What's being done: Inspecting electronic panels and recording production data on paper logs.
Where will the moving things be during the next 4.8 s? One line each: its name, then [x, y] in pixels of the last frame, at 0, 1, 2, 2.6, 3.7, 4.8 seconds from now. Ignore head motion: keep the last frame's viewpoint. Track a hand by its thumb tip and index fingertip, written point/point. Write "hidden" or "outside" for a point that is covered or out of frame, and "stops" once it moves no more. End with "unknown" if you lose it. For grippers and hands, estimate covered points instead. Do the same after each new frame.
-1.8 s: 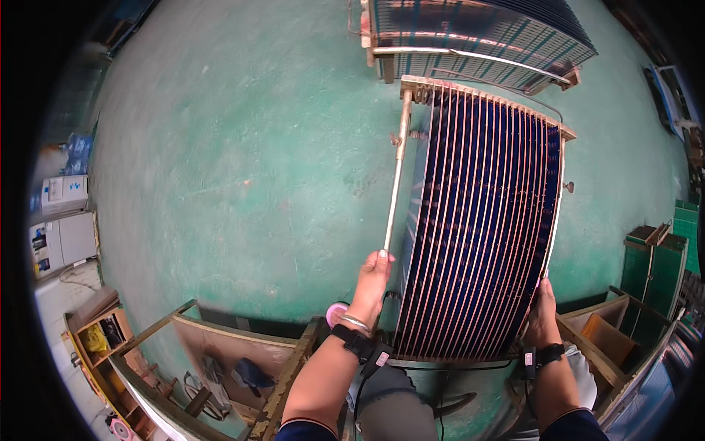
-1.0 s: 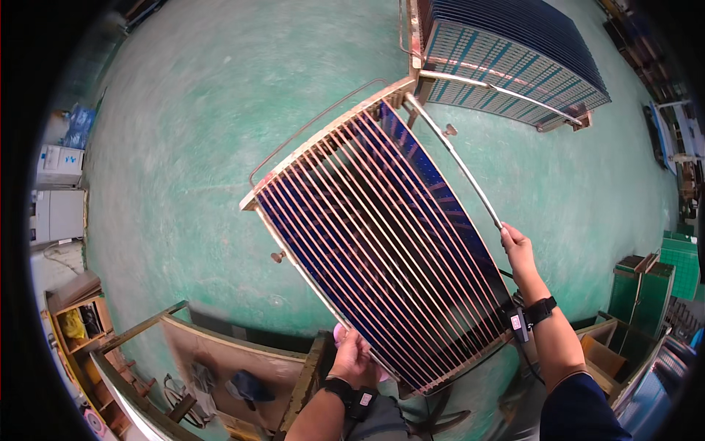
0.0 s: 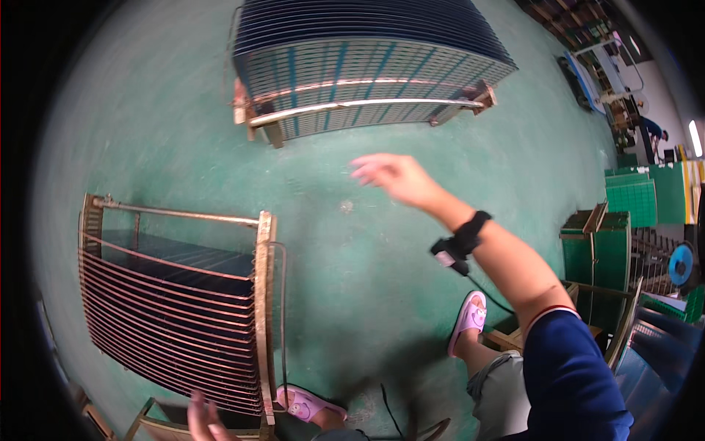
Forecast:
small metal rack of dark panels with copper edges: [176, 309] [160, 324] [127, 299] stops
large metal rack of dark blue panels: [369, 66] [369, 66] [340, 72] [364, 95] [429, 213] [461, 377]
left hand: [212, 425]/[195, 401] [264, 363]/[262, 332] outside outside outside outside
right hand: [370, 170]/[353, 162] [246, 300]/[254, 312] [470, 80]/[465, 76] [484, 125]/[482, 118] [431, 272]/[426, 283] outside

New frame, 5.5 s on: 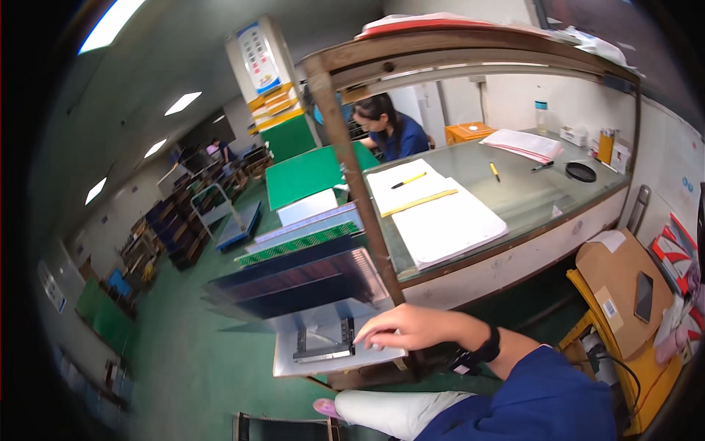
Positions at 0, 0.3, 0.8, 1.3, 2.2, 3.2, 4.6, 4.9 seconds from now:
stack of sleeved pink and white forms: [522, 144] [522, 144] [522, 144] [525, 142] [522, 141] [507, 118] [319, 405] [371, 411]
left hand: outside outside outside outside outside [340, 411]/[340, 405] [330, 440]/[324, 429] [362, 418]/[361, 412]
right hand: [376, 340]/[361, 339] [483, 198]/[474, 191] [540, 170]/[532, 160] [532, 166]/[537, 159] [540, 167]/[542, 163] [536, 118]/[533, 118] [396, 333]/[361, 361] [404, 354]/[396, 342]

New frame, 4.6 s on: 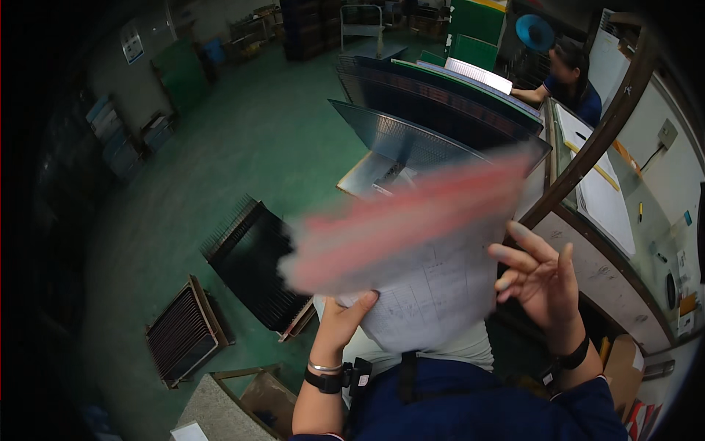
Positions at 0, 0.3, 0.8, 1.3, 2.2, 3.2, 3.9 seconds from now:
stack of sleeved pink and white forms: [413, 248] [429, 294] [428, 287] [451, 279] [455, 279] [461, 279] [465, 275]
left hand: [373, 293]/[372, 275] [399, 290]/[399, 283] [388, 283]/[390, 279] [389, 278]/[392, 276] [402, 277]/[398, 280] [389, 273]/[391, 281] [405, 281]/[391, 259]
right hand: [567, 242]/[512, 239] [486, 264]/[484, 248] [463, 277]/[476, 254] [497, 270]/[493, 264] [500, 276]/[500, 268] [510, 288]/[508, 279] [502, 285]/[500, 272]

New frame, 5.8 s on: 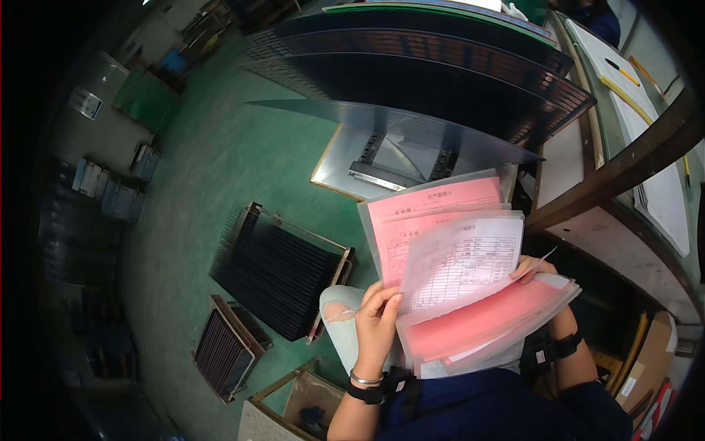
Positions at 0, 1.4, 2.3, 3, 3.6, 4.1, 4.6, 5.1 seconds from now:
stack of sleeved pink and white forms: [476, 303] [476, 282] [490, 298] [476, 295] [487, 289] [468, 289] [548, 310] hidden
pink form in a plastic sleeve: [432, 203] [430, 203] [439, 209] [428, 209] [432, 228] [442, 239] [396, 233] [449, 264]
left hand: [402, 296]/[402, 293] [402, 292]/[396, 291] [410, 324]/[416, 319] [395, 293]/[397, 273] [402, 296]/[406, 279] [372, 278]/[403, 276] [388, 274]/[389, 251] [394, 273]/[401, 255]
right hand: [522, 278]/[522, 282] [531, 276]/[527, 254] [521, 269]/[513, 247] [522, 283]/[516, 284] [524, 267]/[524, 269] [512, 303]/[501, 286] [611, 310]/[606, 289] unknown

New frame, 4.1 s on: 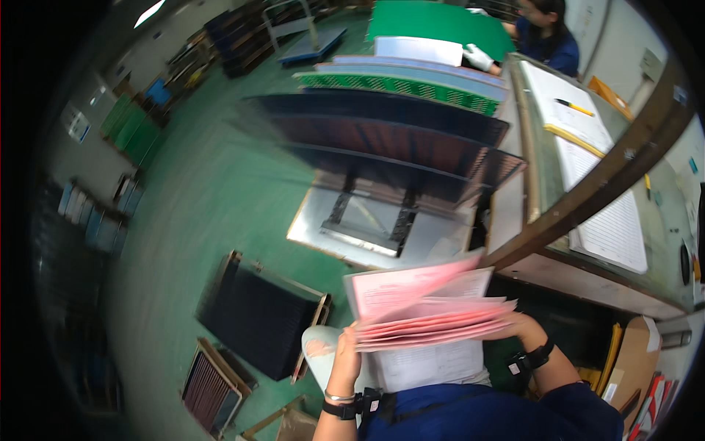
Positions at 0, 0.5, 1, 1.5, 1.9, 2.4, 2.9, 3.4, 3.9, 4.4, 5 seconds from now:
stack of sleeved pink and white forms: [432, 329] [497, 342] [701, 200] [672, 167] [663, 166] stops
pink form in a plastic sleeve: [402, 289] [361, 287] [411, 309] [409, 319] [418, 313] [426, 313] [428, 312] [400, 308] [415, 304] [426, 301] [415, 302]
white paper log pad with yellow binding: [565, 110] [565, 110] [565, 110] [565, 110] [565, 110] [575, 121] [563, 104] [620, 138] [664, 216] [667, 263] [599, 214]
yellow and black pen: [574, 107] [574, 107] [574, 107] [574, 107] [574, 107] [574, 120] [574, 135] [667, 129] hidden hidden [631, 208]
left hand: [343, 326]/[371, 322] [357, 321]/[356, 302] [362, 320]/[367, 304] [353, 337]/[364, 334] [368, 333]/[376, 328] [378, 342]/[388, 334] [380, 334]/[390, 323] [358, 340]/[365, 325] [369, 332]/[377, 316] [381, 322]/[391, 310] [369, 324]/[375, 309]
right hand: [472, 336]/[460, 323] [560, 334]/[551, 318] [681, 223]/[679, 213] [653, 166]/[653, 160] [667, 151]/[679, 156] [559, 107]/[557, 104] [580, 154]/[573, 136] [655, 135]/[648, 139] unknown

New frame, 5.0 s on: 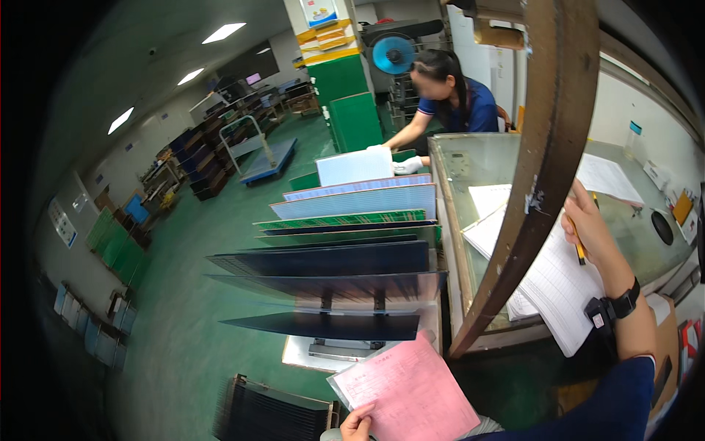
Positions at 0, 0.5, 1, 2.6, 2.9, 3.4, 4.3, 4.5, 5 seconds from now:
pink form in a plastic sleeve: [405, 391] [406, 393] [412, 402] [413, 402] [409, 404] [410, 405] [394, 404] stops
white paper log pad with yellow binding: [545, 265] [561, 270] stops
yellow and black pen: [576, 243] [554, 213] [564, 240] [562, 240] [566, 236] [586, 213] [587, 209] stops
left hand: [370, 418]/[372, 405] [369, 415]/[372, 402] [375, 417]/[372, 402] [376, 420]/[374, 406] [373, 420]/[368, 406] [378, 411]/[367, 401] [357, 419]/[347, 406] stops
right hand: [566, 199]/[552, 189] [539, 241]/[529, 237] [537, 262]/[541, 260] [538, 262]/[543, 261] [540, 260]/[545, 258] [554, 234]/[556, 238] [567, 221]/[569, 224] stops

